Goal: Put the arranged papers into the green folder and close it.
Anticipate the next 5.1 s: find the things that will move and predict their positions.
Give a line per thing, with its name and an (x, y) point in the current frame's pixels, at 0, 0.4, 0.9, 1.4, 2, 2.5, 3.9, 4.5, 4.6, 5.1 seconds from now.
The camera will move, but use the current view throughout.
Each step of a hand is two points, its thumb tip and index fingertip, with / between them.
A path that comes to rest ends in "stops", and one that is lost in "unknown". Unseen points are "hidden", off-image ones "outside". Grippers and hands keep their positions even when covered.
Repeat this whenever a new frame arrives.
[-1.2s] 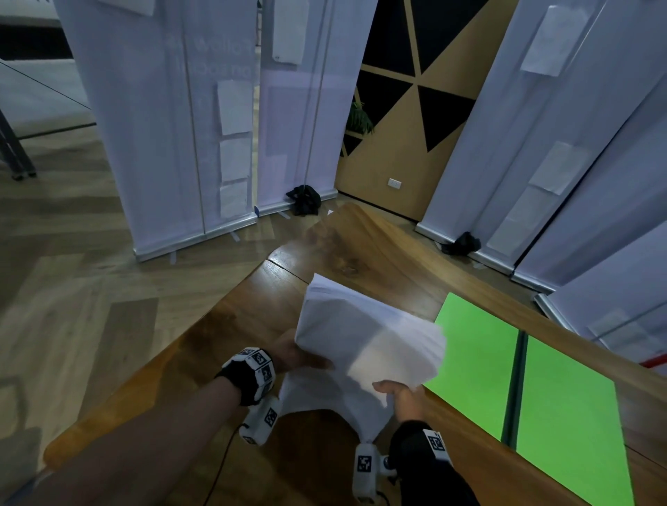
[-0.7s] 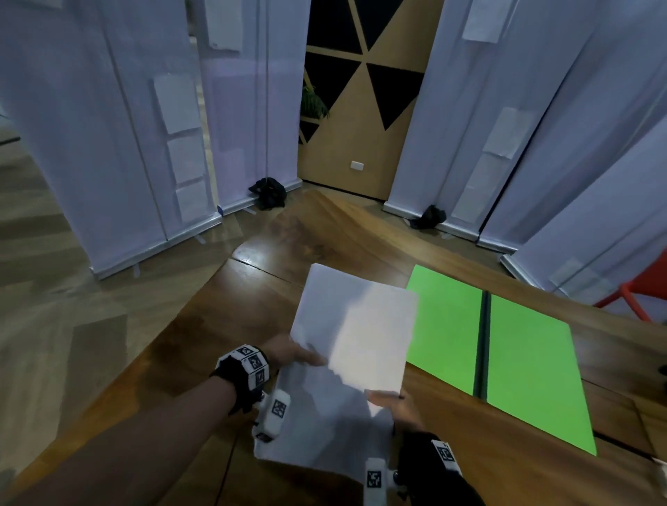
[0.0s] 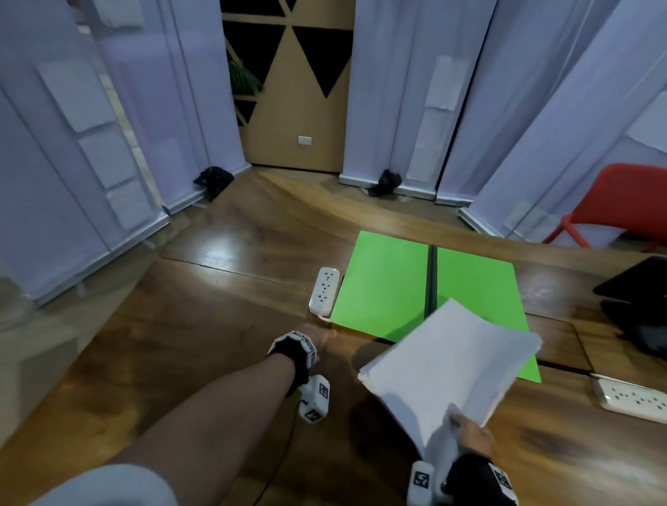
stack of white papers: (448, 373) (450, 379) (440, 377) (363, 355) (284, 390) (255, 409) (248, 412) (243, 415) (242, 415) (246, 411)
green folder with dark spine: (430, 287) (434, 286) (409, 293) (287, 345) (207, 384) (155, 416) (24, 424) (24, 424) (24, 424) (10, 440)
left hand: (333, 332)/(325, 337) (358, 313)/(355, 328) (327, 307)/(320, 300) (181, 365)/(184, 368) (161, 365)/(131, 363) (122, 396)/(80, 386) (221, 394)/(216, 384) (158, 382)/(138, 378) (125, 393)/(81, 390) (94, 382)/(77, 389)
right hand: (450, 413)/(449, 423) (445, 415)/(448, 429) (444, 417)/(444, 429) (382, 391)/(392, 399) (321, 427)/(332, 417) (300, 438)/(307, 429) (310, 429)/(317, 423) (304, 414)/(324, 407) (301, 419)/(322, 411) (303, 424)/(324, 414)

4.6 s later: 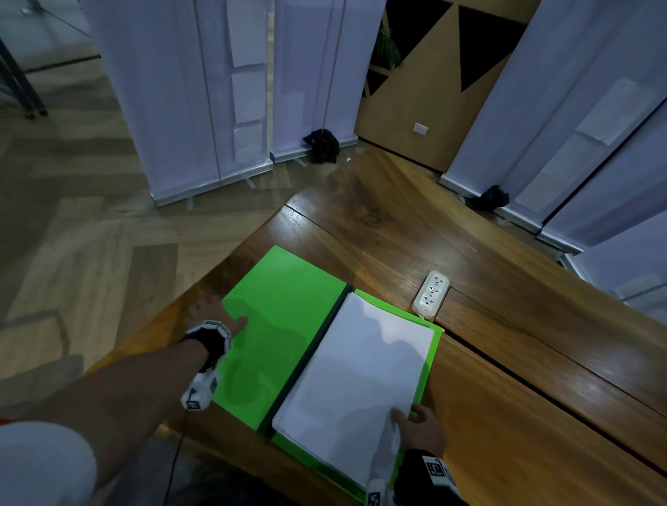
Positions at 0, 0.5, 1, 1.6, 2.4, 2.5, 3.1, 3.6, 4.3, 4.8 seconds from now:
green folder with dark spine: (308, 355) (302, 356) (322, 349) (328, 358) (341, 394) (351, 392) (371, 397) (365, 394) (371, 383) (353, 328)
left hand: (249, 317)/(215, 299) (238, 300)/(217, 299) (337, 310)/(332, 295) (349, 316)/(342, 306) (377, 366)/(366, 358) (373, 361)/(357, 357) (327, 365)/(312, 340) (331, 362)/(304, 346) (347, 359)/(321, 327) (321, 308)/(308, 284)
right hand: (393, 408)/(409, 409) (392, 412)/(409, 412) (393, 404)/(405, 405) (396, 411)/(406, 393) (397, 321)/(395, 323) (406, 332)/(404, 333) (415, 411)/(417, 406) (411, 405)/(412, 406) (401, 410)/(414, 407) (377, 375)/(390, 363)

